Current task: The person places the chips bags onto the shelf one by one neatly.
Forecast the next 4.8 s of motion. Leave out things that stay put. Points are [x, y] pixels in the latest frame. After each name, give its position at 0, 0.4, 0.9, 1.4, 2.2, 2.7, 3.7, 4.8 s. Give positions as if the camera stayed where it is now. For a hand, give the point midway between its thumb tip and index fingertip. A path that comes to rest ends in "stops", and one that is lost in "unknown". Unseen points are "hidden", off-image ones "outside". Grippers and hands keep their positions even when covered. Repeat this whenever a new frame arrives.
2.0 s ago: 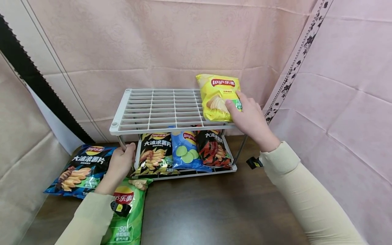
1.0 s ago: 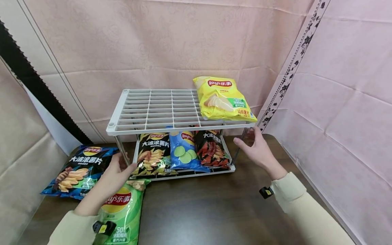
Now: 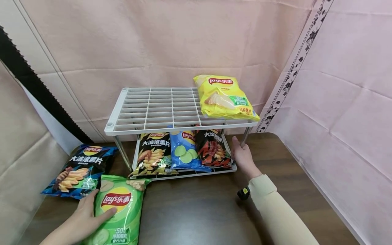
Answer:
green Lay's chips bag: [116, 212] [116, 212] [119, 211] [120, 210] [117, 217] [118, 212] [115, 121] [156, 99]
left hand: [104, 198] [104, 212] [103, 211] [108, 202] [105, 208] [106, 201] [107, 124] [137, 93]

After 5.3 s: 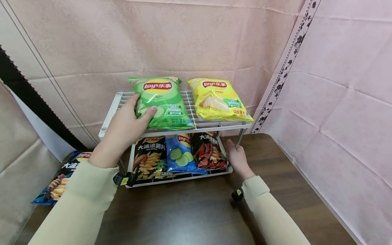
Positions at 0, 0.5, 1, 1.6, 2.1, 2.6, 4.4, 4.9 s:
green Lay's chips bag: [160, 103] [167, 103] [168, 103] [169, 103] [166, 103] stops
blue and black wavy chips bag: [64, 178] [64, 178] [64, 178] [64, 178] [64, 178] [64, 178] [84, 177] [80, 178]
left hand: [144, 98] [151, 98] [155, 102] [155, 100] [140, 107] [74, 128] [70, 181] [65, 187]

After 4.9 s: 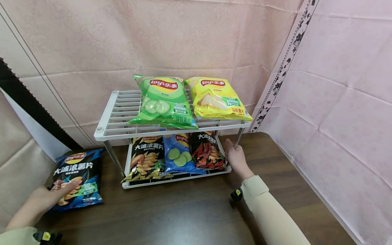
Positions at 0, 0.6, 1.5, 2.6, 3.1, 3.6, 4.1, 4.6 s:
blue and black wavy chips bag: [75, 179] [74, 183] [41, 155] hidden [68, 104] [85, 105] [102, 106] [116, 101]
left hand: [60, 188] [60, 187] [36, 154] unknown

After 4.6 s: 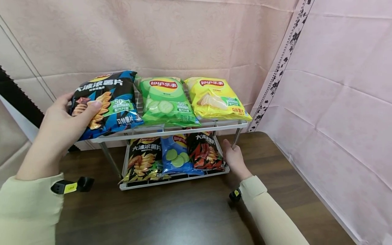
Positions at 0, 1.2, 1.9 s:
left hand: [87, 98] [81, 104] [85, 104]

